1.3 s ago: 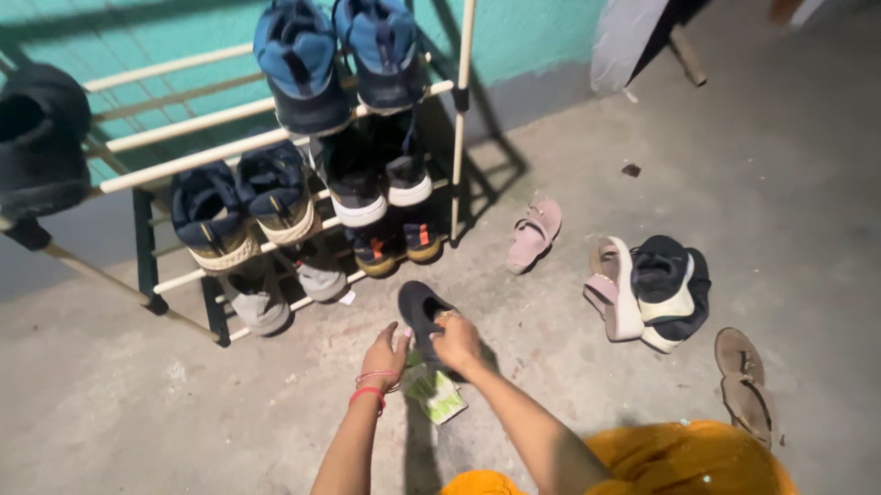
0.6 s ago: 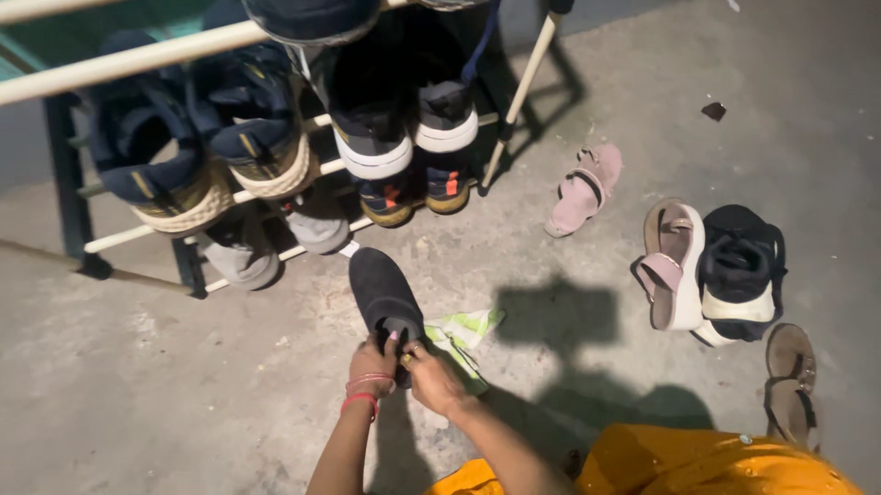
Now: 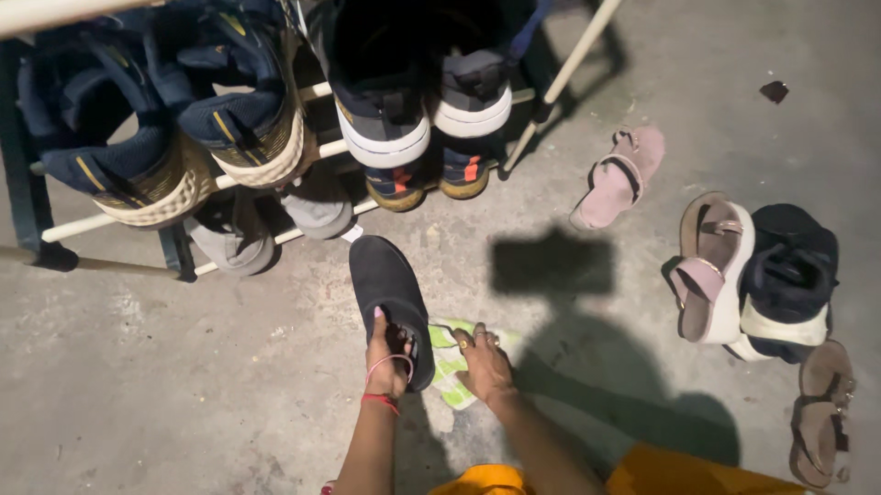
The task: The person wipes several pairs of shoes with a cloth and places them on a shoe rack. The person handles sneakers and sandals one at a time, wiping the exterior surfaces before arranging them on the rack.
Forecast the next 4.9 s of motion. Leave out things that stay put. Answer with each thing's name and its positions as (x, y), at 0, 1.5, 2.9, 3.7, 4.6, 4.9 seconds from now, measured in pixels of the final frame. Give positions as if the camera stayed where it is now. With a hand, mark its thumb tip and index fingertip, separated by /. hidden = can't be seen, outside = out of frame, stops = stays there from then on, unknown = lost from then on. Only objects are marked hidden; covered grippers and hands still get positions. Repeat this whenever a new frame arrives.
black slip-on shoe: (390, 305) (417, 342) (380, 413) (391, 358) (380, 376) (364, 364)
green and white cloth: (457, 360) (464, 277) (442, 289) (507, 276) (442, 322) (441, 349)
left hand: (379, 311)/(394, 323) (362, 344)/(420, 312) (327, 399)/(389, 384) (327, 372)/(381, 346) (447, 412)/(451, 394) (412, 412)/(418, 399)
right hand: (458, 376)/(457, 332) (486, 349)/(461, 327) (456, 439)/(402, 427) (514, 403)/(487, 373) (429, 434)/(398, 364) (409, 431)/(393, 365)

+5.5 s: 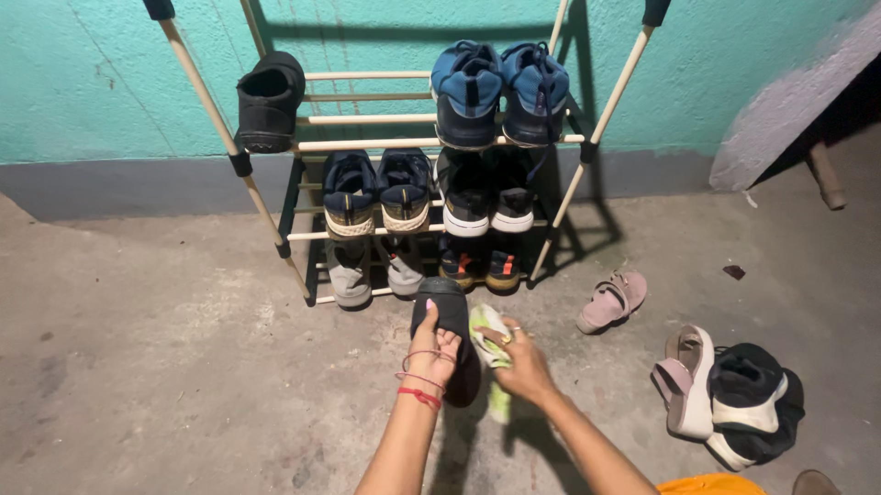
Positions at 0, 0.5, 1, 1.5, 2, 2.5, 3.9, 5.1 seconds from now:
black slip-on shoe: (445, 330) (447, 338) (436, 346) (480, 367) (477, 346) (470, 364) (472, 331) (461, 335)
green and white cloth: (491, 344) (512, 304) (484, 306) (467, 325) (487, 308) (495, 307) (558, 354) (528, 303)
left hand: (430, 306)/(444, 306) (448, 315)/(443, 342) (486, 374)/(456, 379) (477, 361)/(461, 369) (467, 326)/(463, 341) (451, 299)/(468, 316) (449, 317)/(439, 347) (433, 321)/(435, 340)
right hand: (496, 357)/(483, 324) (513, 326)/(496, 302) (505, 329)/(474, 304) (483, 323)/(458, 320) (505, 316)/(473, 304) (503, 346)/(476, 315) (543, 331)/(557, 309) (521, 327)/(510, 298)

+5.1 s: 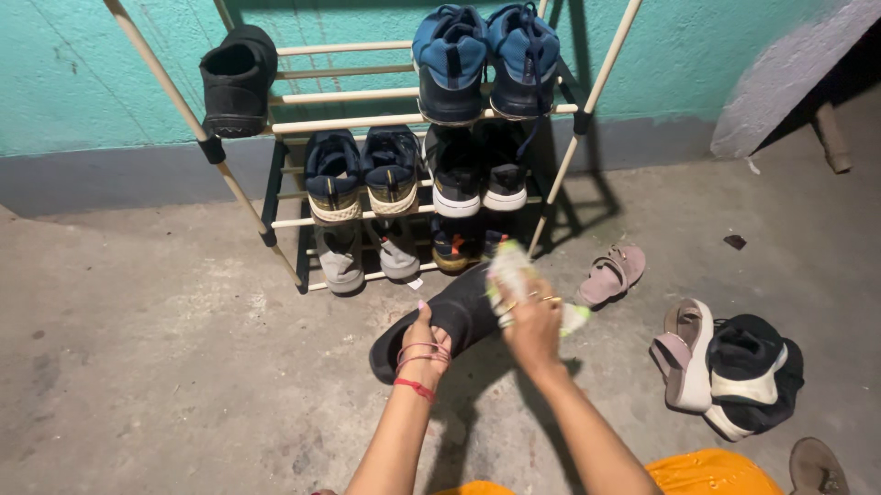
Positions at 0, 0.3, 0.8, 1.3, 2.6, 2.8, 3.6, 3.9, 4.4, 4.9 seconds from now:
black slip-on shoe: (452, 316) (470, 307) (452, 330) (421, 282) (425, 335) (425, 330) (464, 325) (458, 273) (413, 153) (370, 74)
green and white cloth: (518, 282) (510, 332) (473, 278) (453, 333) (431, 290) (493, 293) (510, 378) stops
left hand: (423, 303)/(425, 322) (443, 300)/(447, 320) (426, 287)/(450, 295) (388, 277)/(424, 272) (458, 369)/(458, 368) (444, 368)/(442, 365) (447, 313)/(454, 303) (406, 240)/(397, 189) (381, 182)/(346, 138) (327, 122)/(289, 70)
right hand: (511, 307)/(498, 278) (519, 316)/(524, 282) (470, 312)/(442, 284) (465, 364)/(444, 336) (450, 317)/(407, 310) (491, 319)/(465, 293) (500, 304)/(497, 299) (506, 268)/(501, 256) (463, 161)/(462, 158) (407, 80)/(402, 56)

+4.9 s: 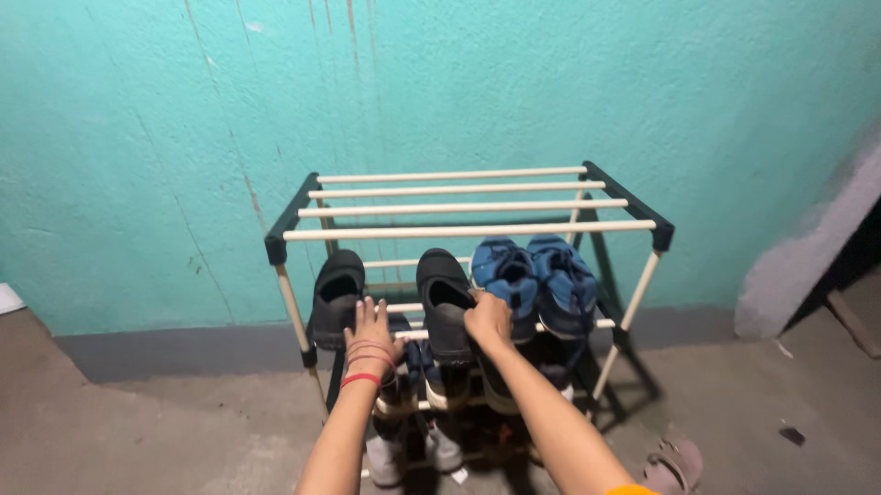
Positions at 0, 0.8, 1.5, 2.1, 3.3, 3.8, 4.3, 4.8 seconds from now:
black slip-on shoe: (446, 302) (430, 292) (387, 300) (371, 303) stops
black slip-on shoe: (336, 296) (350, 286) (339, 291) (316, 304) stops
left hand: (407, 340)/(380, 298) (376, 305)/(364, 293) (355, 308)/(354, 303) (352, 323)/(335, 294) outside/(697, 448) outside outside outside
right hand: (477, 309)/(472, 288) (456, 294)/(453, 278) (413, 301)/(410, 286) (401, 302)/(408, 301) outside/(760, 476) outside outside outside

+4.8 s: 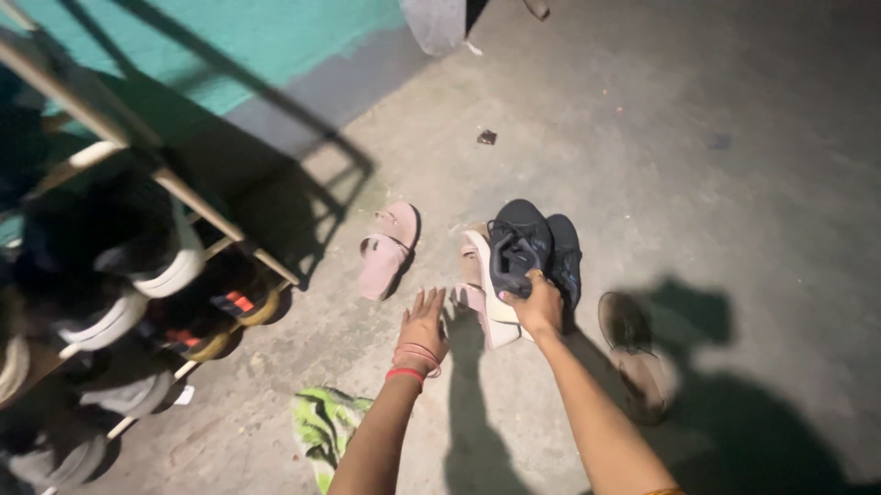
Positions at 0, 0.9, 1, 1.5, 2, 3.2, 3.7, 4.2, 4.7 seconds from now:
green and white cloth: (330, 429) (330, 429) (330, 429) (330, 429) (319, 430) (178, 464) outside (140, 493) (162, 440)
black lace-up sneaker with white sole: (519, 254) (272, 435) (245, 444) (231, 453) (240, 451) (185, 446) (137, 476) outside outside
left hand: (440, 331)/(441, 288) (193, 482)/(161, 456) (181, 491)/(154, 471) outside/(194, 491) (198, 485)/(235, 472) outside/(141, 466) outside outside outside
right hand: (502, 296)/(528, 275) outside/(274, 463) outside/(249, 479) outside (282, 487)/(257, 433) outside outside outside outside

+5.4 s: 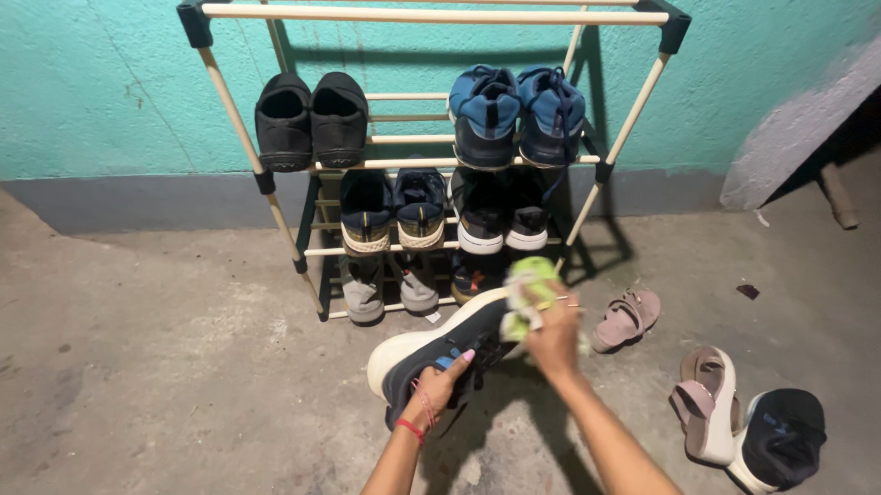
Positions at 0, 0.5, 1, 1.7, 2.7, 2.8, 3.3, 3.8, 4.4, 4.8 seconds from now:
green and white cloth: (533, 296) (498, 312) (482, 319) (542, 298) (538, 249) (525, 253) (519, 286) (464, 326) (469, 364) (482, 306)
black lace-up sneaker with white sole: (452, 351) (441, 355) (443, 355) (453, 344) (470, 320) (467, 325) (437, 300) (438, 300) (425, 296) (435, 302)
left hand: (469, 354)/(470, 368) (476, 363)/(470, 378) (477, 364)/(467, 385) (475, 348)/(470, 355) (478, 335)/(478, 327) (473, 331)/(474, 324) (427, 306)/(434, 299) (429, 304)/(442, 302) (415, 301)/(419, 291) (424, 305)/(435, 295)
right hand: (532, 327)/(520, 288) (508, 336)/(487, 308) (483, 353)/(463, 325) (534, 326)/(527, 293) (554, 278)/(540, 229) (528, 284)/(499, 250) (535, 310)/(517, 272) (478, 352)/(452, 324) (487, 384)/(455, 360) (493, 323)/(475, 275)

